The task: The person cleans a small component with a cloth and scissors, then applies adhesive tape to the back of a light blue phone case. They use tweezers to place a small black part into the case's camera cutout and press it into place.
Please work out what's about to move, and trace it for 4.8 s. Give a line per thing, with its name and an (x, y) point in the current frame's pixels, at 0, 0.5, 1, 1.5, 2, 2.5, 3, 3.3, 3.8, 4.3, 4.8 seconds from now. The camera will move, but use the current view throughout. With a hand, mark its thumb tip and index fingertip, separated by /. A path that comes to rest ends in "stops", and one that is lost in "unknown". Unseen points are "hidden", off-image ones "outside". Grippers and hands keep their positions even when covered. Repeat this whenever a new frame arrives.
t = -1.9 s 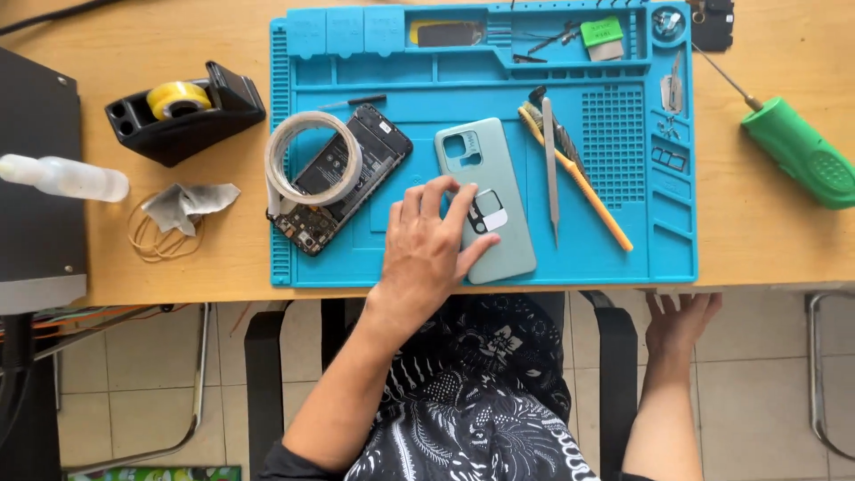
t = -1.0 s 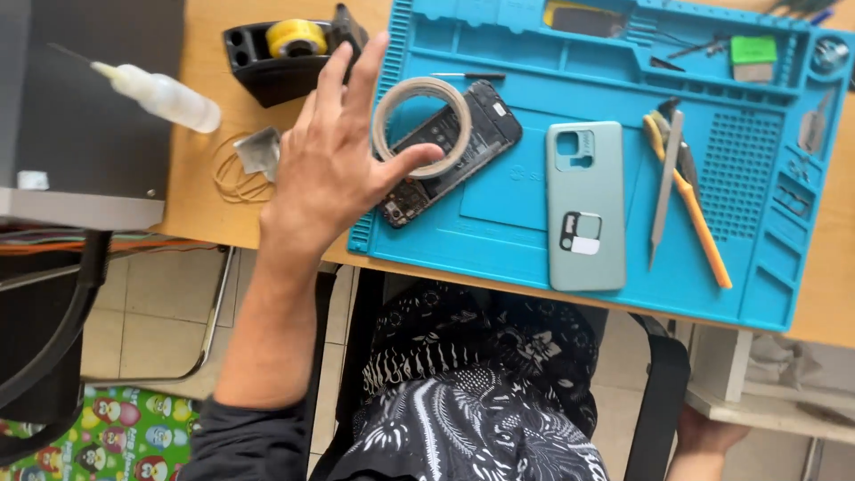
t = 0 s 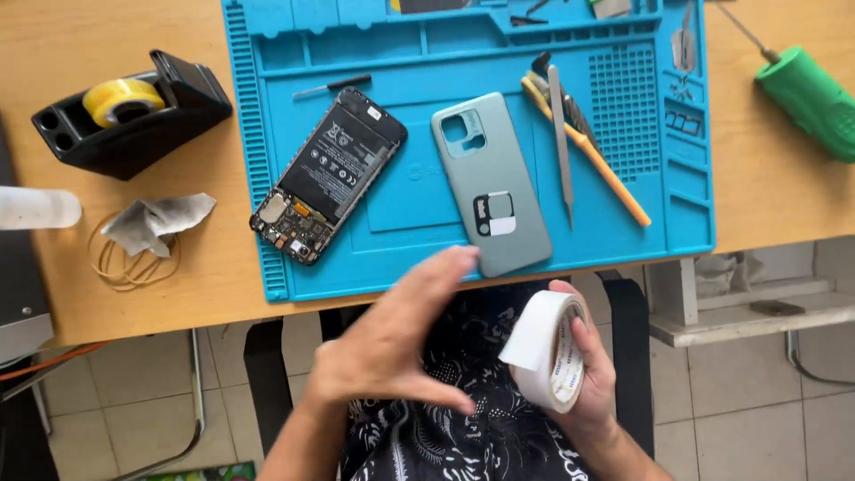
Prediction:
white double-sided tape roll: (548, 350) (526, 369) (394, 338) (203, 254) stops
small black camera bezel: (494, 214) (494, 214) (494, 214) (494, 214) (494, 214) (488, 301) (503, 271) (507, 307) (503, 240) (470, 153) (469, 128)
left hand: (468, 416)/(469, 263) (521, 439)/(549, 407) (439, 406)/(381, 360) (307, 302)/(262, 292) (513, 243)/(515, 185) (465, 325)/(466, 240) (491, 283)/(499, 259) (487, 320)/(499, 336) (484, 256)/(502, 251) (452, 175)/(452, 127) (452, 160)/(450, 108)
right hand: (577, 320)/(557, 286) (530, 319)/(501, 315) (510, 356)/(454, 310) (561, 324)/(548, 299) (529, 345)/(516, 329) (513, 322)/(479, 319) (517, 267)/(508, 272) (532, 310)/(522, 299) (515, 233)/(515, 240) (532, 173)/(532, 128) (525, 183)/(524, 145)

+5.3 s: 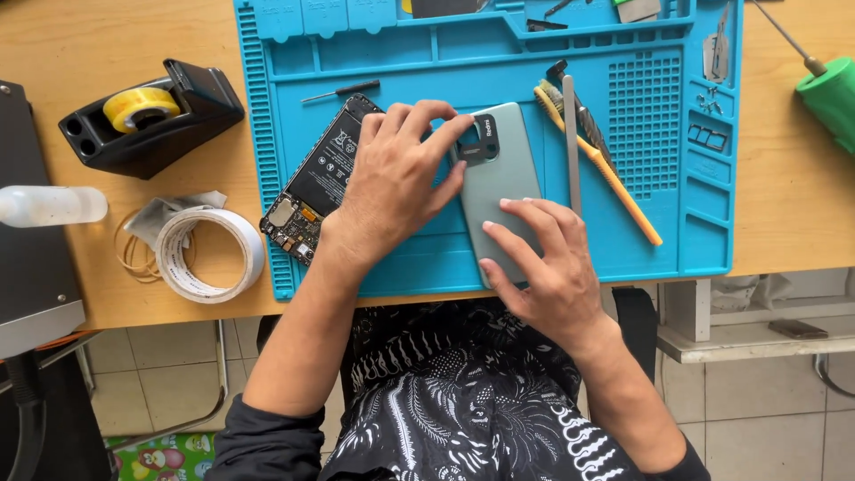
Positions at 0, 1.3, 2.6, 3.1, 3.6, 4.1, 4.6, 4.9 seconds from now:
light blue phone back cover: (501, 194) (505, 206) (564, 397) (527, 480) (508, 476) (488, 471) (488, 454) (501, 445)
left hand: (460, 164)/(469, 120) (474, 178)/(478, 145) (433, 446)/(444, 404) (470, 479)/(481, 456) outside/(473, 455) (444, 480)/(461, 453) (446, 480)/(461, 455) (467, 478)/(479, 463)
right hand: (483, 254)/(485, 223) (475, 265)/(499, 206) (534, 450)/(545, 351) outside/(529, 403) outside/(529, 416) outside/(515, 415) (545, 459)/(523, 402) (526, 456)/(530, 427)

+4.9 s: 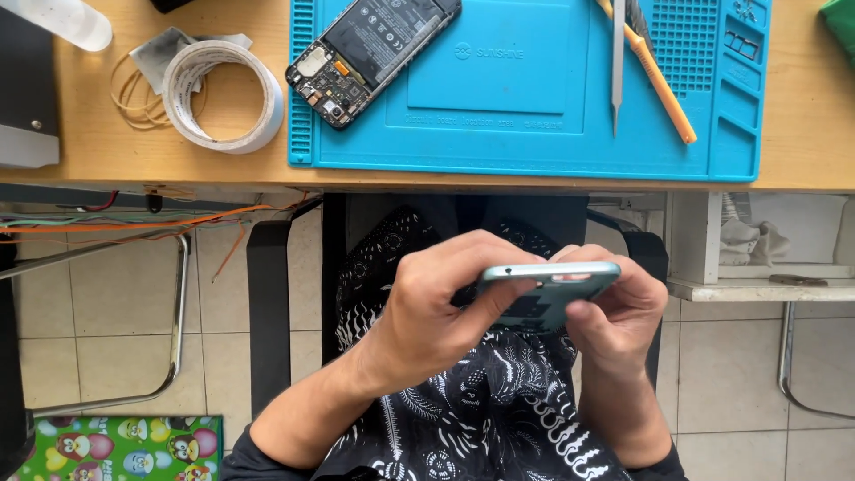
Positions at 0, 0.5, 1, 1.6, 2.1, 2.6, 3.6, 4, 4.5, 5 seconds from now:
light blue phone back cover: (545, 294) (552, 300) (562, 303) (509, 300) (503, 254) (487, 201) (525, 78) (520, 52) (527, 30) (527, 30)
left hand: (527, 281)/(540, 268) (525, 392)/(524, 392) (519, 397)/(524, 408) (480, 258)/(475, 255) (453, 230)/(444, 235) (444, 200)/(436, 206) (457, 144)/(459, 110) (477, 123)/(467, 84) (467, 65)/(497, 51) (491, 87)/(506, 48)
right hand: (571, 308)/(575, 281) (614, 358)/(604, 353) (597, 365)/(591, 386) (537, 293)/(545, 278) (508, 314)/(519, 228) (492, 179)/(490, 169) (470, 76)/(469, 81) (461, 91)/(461, 87) outside outside

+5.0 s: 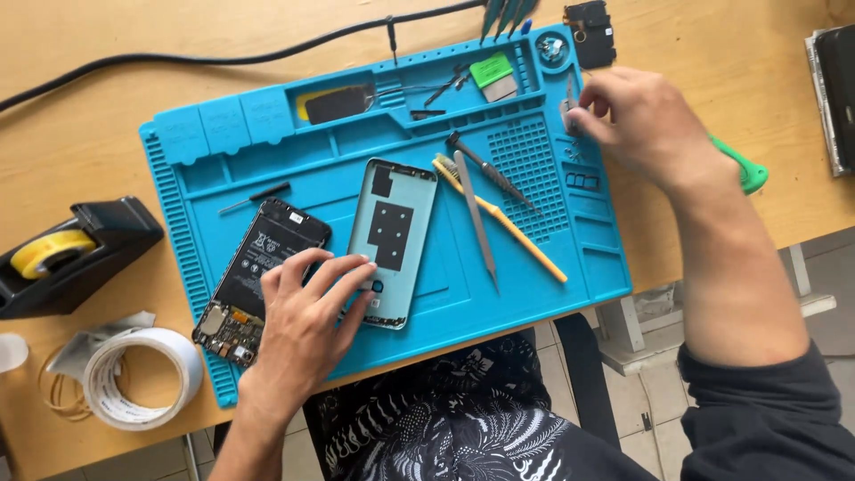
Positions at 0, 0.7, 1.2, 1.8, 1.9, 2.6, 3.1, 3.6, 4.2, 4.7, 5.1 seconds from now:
left hand: (371, 296)/(371, 265) (330, 298)/(328, 281) (380, 358)/(369, 297) (376, 351)/(361, 292) (374, 347)/(361, 291) (378, 347)/(360, 292) (373, 337)/(356, 291) (354, 315)/(353, 291) (347, 302)/(348, 291) stops
right hand: (572, 117)/(589, 114) (563, 103)/(577, 107) (460, 257)/(456, 247) (386, 280)/(375, 280) (380, 281)/(370, 277) (375, 284)/(370, 279) (368, 286)/(365, 280) (373, 280)/(368, 279) (378, 282)/(369, 279) (378, 280)/(377, 280) (387, 280)/(380, 281)

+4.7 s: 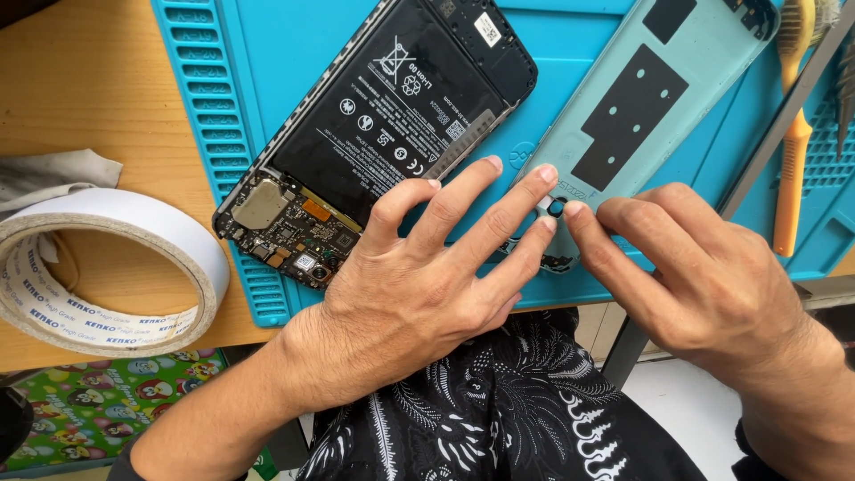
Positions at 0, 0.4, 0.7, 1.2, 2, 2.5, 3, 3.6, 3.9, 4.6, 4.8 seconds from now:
left hand: (537, 244)/(539, 221) (539, 241)/(538, 224) (539, 241)/(538, 224) (542, 246)/(545, 227) (540, 247)/(547, 225) (531, 255)/(547, 216) (533, 260)/(545, 219) (526, 261)/(546, 219) stops
right hand: (591, 214)/(585, 210) (599, 214)/(583, 211) (612, 221)/(586, 206) (605, 211)/(588, 214) (585, 221)/(573, 211) (591, 218)/(576, 218) (588, 213)/(567, 211) (590, 214)/(565, 211) (591, 217)/(569, 208) (599, 226)/(581, 214) (602, 228)/(579, 219)

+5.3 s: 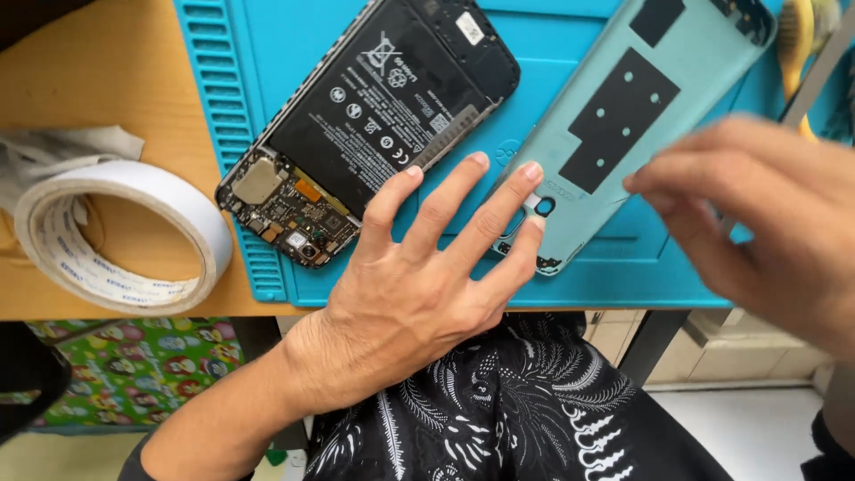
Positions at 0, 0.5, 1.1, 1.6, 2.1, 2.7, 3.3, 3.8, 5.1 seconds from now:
thin razor blade: (620, 199) (560, 212) (560, 210) (560, 209) (552, 184) (544, 190) (537, 196) (537, 193) (546, 187)
left hand: (512, 244)/(527, 230) (519, 260)/(529, 222) (516, 253)/(530, 222) (518, 256)/(532, 221) (510, 258)/(523, 224) (501, 244)/(513, 222) (497, 231)/(503, 224) (499, 231)/(502, 226) (502, 240)/(503, 225)
right hand: (649, 182)/(633, 180) (576, 206)/(577, 221) (576, 214)/(584, 225) (577, 218)/(581, 221) (604, 186)/(583, 173) (574, 214)/(546, 194) (572, 230)/(564, 187) (549, 213)/(575, 183) (550, 195)/(594, 178)

